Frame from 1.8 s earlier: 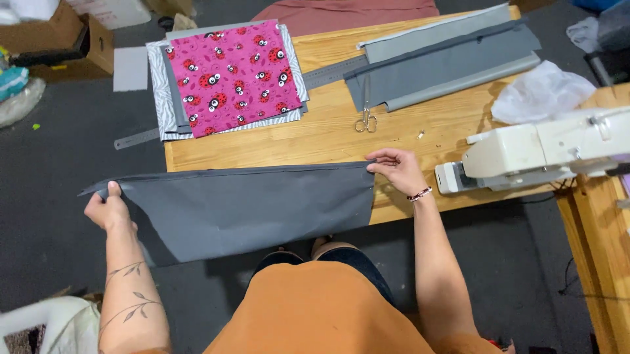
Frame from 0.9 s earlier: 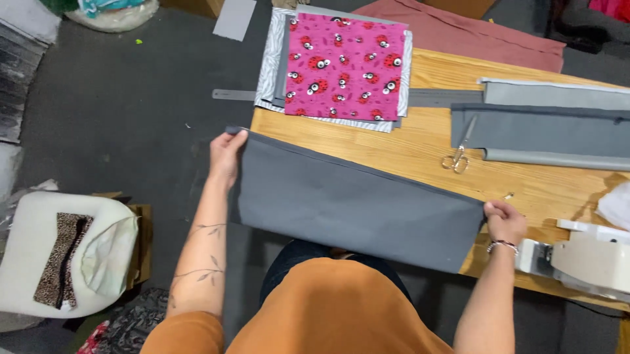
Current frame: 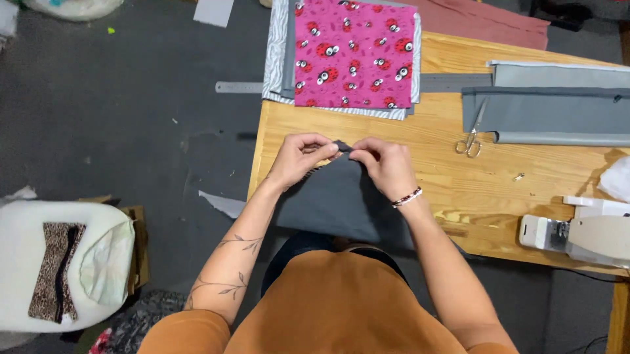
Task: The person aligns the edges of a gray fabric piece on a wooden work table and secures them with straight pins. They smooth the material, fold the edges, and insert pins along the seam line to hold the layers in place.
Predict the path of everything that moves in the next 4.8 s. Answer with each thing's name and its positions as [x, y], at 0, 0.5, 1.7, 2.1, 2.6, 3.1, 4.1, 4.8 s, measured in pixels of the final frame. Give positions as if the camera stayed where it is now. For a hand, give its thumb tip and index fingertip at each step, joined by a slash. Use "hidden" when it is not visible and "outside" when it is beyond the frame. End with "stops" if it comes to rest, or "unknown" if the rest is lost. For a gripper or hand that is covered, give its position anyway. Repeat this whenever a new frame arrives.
gray fabric panel with zebra-print lining: [335, 205] [350, 208] [351, 207] [364, 206] [385, 211] [393, 203] [394, 206] [400, 202]
left hand: [338, 148]/[339, 145] [295, 209]/[298, 202] [328, 184]/[331, 180] [341, 183]/[346, 179] [440, 167]/[433, 165] [437, 163]/[435, 162] [445, 165]/[438, 158] [449, 164]/[442, 160]
right hand: [350, 153]/[351, 149] [398, 147]/[398, 143] [427, 168]/[428, 168] [435, 166]/[434, 165] [437, 170]/[438, 165] [441, 168]/[442, 164] [432, 169]/[434, 169] [475, 170]/[476, 172]

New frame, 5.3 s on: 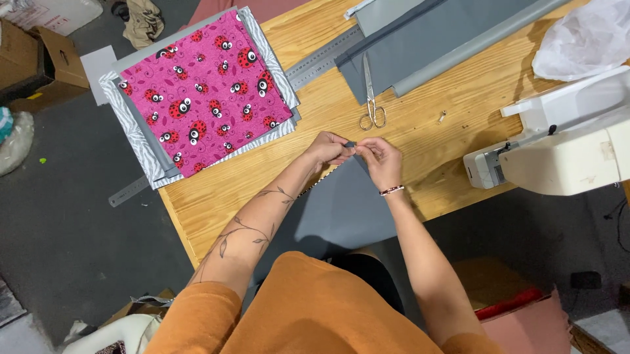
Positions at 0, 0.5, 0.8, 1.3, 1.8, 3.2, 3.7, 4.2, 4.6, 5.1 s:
gray fabric panel with zebra-print lining: [330, 216] [329, 216] [328, 216] [331, 215] [331, 216] [332, 217] [312, 227] [306, 230] stops
left hand: [355, 151]/[353, 146] [356, 153]/[354, 144] [352, 150]/[352, 143] [354, 152]/[352, 148] [354, 165]/[344, 141] [344, 160]/[338, 149] [307, 200]/[299, 186] [300, 206]/[298, 197] stops
right hand: [358, 147]/[359, 142] [358, 150]/[359, 150] [361, 150]/[358, 151] [357, 150]/[358, 146] [357, 150]/[357, 148] [357, 158]/[355, 139] [353, 158]/[357, 144] [355, 157]/[358, 146] [353, 157]/[356, 151] [385, 144]/[389, 135]

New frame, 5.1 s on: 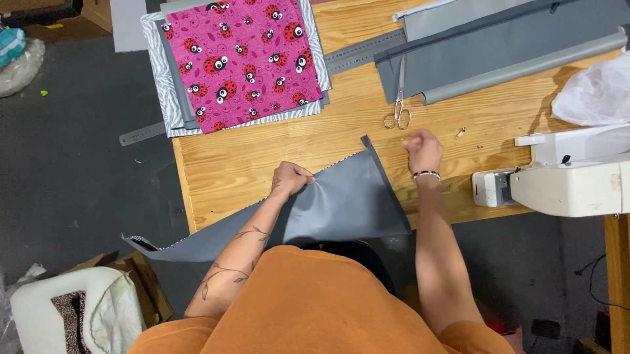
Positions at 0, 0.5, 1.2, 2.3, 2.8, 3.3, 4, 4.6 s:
gray fabric panel with zebra-print lining: [310, 208] [310, 210] [306, 212] [305, 215] [299, 213] [297, 214] [286, 220] [316, 226]
left hand: [313, 181]/[312, 174] [312, 181]/[312, 174] [311, 182]/[310, 175] [305, 183]/[311, 178] [336, 195]/[340, 177] [338, 219]/[339, 188] [294, 222]/[280, 198] [312, 204]/[323, 196]
right hand: [405, 144]/[410, 136] [404, 145]/[405, 143] [320, 172]/[322, 172] [315, 183]/[315, 180] [361, 154]/[371, 143] [368, 152]/[376, 144] [368, 149]/[376, 140] [399, 151]/[402, 143]

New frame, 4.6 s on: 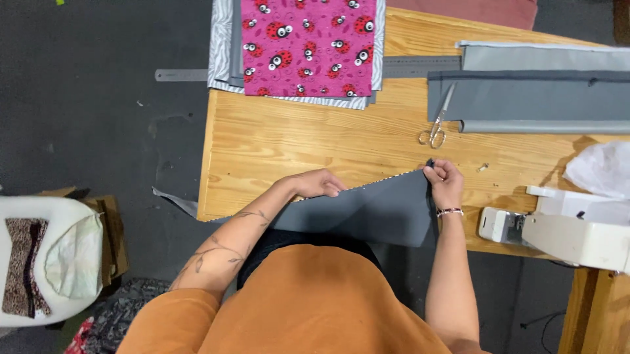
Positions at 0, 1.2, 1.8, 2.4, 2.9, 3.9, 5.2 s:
gray fabric panel with zebra-print lining: [330, 216] [320, 218] [321, 217] [320, 215] [321, 216] stops
left hand: [336, 194]/[346, 189] [293, 207]/[298, 194] [295, 207]/[298, 197] [294, 205]/[295, 197] [295, 204]/[295, 197] [288, 204]/[290, 199] [287, 205]/[292, 204]
right hand: [426, 167]/[431, 161] [302, 201]/[302, 193] [339, 182]/[327, 175] [357, 186]/[354, 187] [358, 187]/[355, 187] [301, 199]/[299, 197] [297, 204]/[299, 203]

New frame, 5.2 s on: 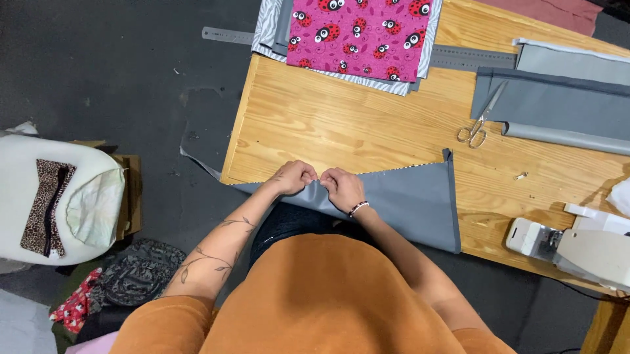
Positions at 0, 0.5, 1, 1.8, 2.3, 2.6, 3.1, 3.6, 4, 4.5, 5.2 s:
gray fabric panel with zebra-print lining: [340, 202] [338, 202] [347, 201] [367, 172] [365, 166] [365, 167] [365, 164] [368, 166] [368, 165] [368, 163] [362, 165]
left hand: [311, 182]/[315, 181] [311, 181]/[314, 177] [259, 185]/[260, 178] [331, 110]/[332, 102] [322, 106]/[329, 100] [321, 107]/[329, 99] [349, 113]/[349, 108] [349, 120]/[352, 110] [322, 103]/[331, 95] [322, 97]/[331, 93] [318, 105]/[322, 99]
right hand: [321, 181]/[323, 181] [309, 186]/[313, 177] [323, 176]/[327, 175] [404, 133]/[408, 135] [370, 115]/[374, 114] [346, 115]/[355, 111] [401, 135]/[404, 130] [405, 132]/[407, 137] [402, 132]/[405, 137] [320, 104]/[327, 98] [331, 113]/[333, 108]

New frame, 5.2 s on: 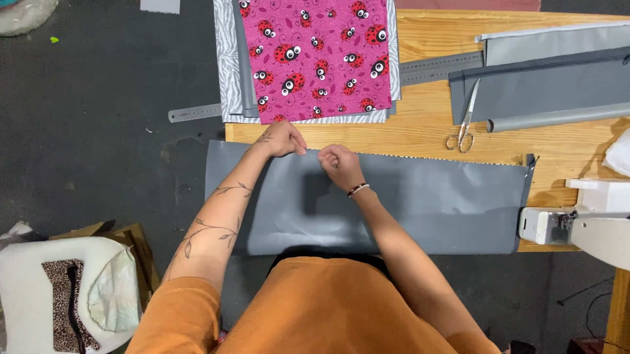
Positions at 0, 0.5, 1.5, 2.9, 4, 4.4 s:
gray fabric panel with zebra-print lining: [364, 203] [366, 201] [367, 203] [339, 202] stops
left hand: [304, 155]/[307, 148] [305, 152]/[307, 146] [304, 152]/[310, 150] [218, 144]/[220, 135] [217, 161]/[216, 162] [214, 149]/[214, 145]
right hand: [319, 159]/[320, 155] [319, 158]/[320, 155] [314, 156]/[326, 145] [231, 146]/[225, 138] [246, 167]/[248, 166] [242, 153]/[244, 151]

